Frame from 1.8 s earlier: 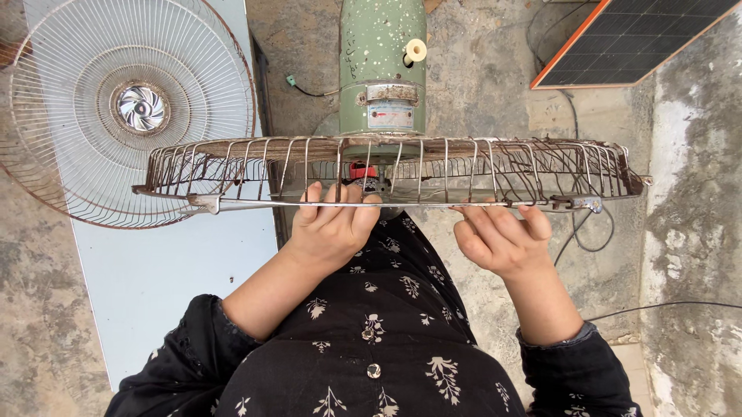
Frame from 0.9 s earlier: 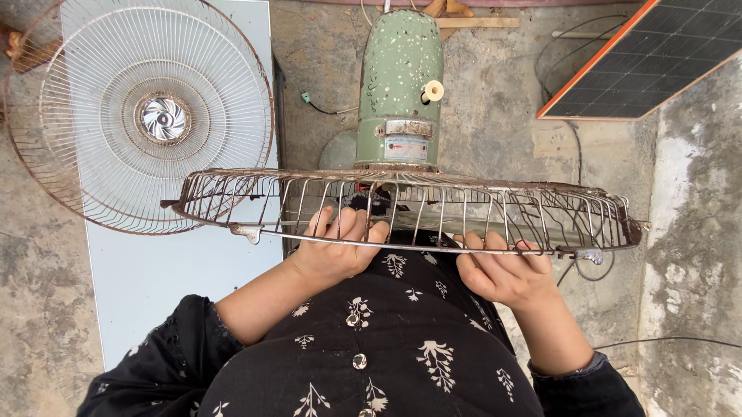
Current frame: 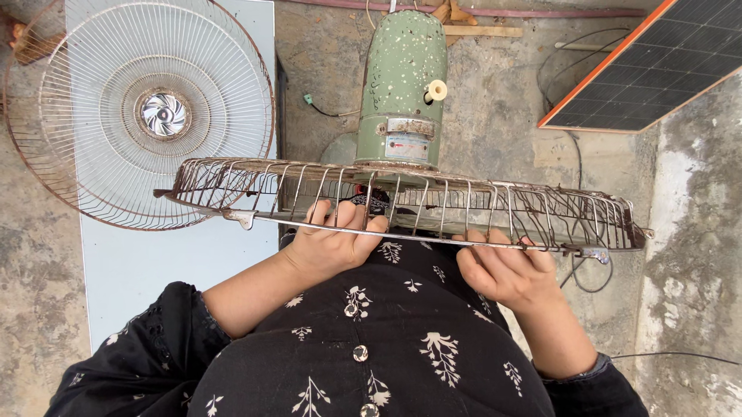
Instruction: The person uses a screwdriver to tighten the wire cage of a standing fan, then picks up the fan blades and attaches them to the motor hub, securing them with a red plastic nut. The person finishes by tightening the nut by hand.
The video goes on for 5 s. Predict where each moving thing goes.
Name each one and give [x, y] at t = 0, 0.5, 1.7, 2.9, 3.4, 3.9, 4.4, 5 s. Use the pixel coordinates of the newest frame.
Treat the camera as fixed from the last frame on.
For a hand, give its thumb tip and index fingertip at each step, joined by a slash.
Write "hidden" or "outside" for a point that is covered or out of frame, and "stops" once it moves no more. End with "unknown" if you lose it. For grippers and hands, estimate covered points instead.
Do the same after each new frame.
left hand: [374, 223]/[375, 221] [358, 226]/[363, 219] [388, 232]/[393, 227] [399, 235]/[402, 220] [397, 235]/[407, 214] [369, 225]/[370, 212] [354, 219]/[357, 217] [417, 242]/[424, 224]
right hand: [474, 243]/[469, 254] [462, 247]/[459, 261] [469, 235]/[483, 255] [396, 238]/[413, 224] [397, 242]/[414, 223] [388, 245]/[407, 236] [389, 242]/[399, 239] [410, 239]/[416, 226]

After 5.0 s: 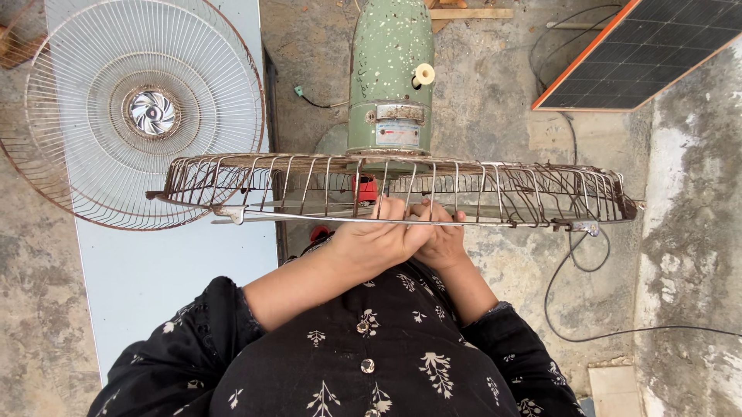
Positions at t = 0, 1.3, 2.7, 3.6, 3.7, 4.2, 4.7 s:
left hand: [409, 227]/[414, 209] [407, 225]/[408, 207] [354, 211]/[357, 214] [365, 213]/[369, 207] [363, 216]/[368, 204] [363, 208]/[366, 201] [362, 213]/[372, 195]
right hand: [404, 225]/[409, 213] [402, 222]/[405, 208] [333, 277]/[333, 264] [339, 263]/[330, 258] [336, 270]/[328, 264] [343, 273]/[331, 263] [355, 272]/[334, 269]

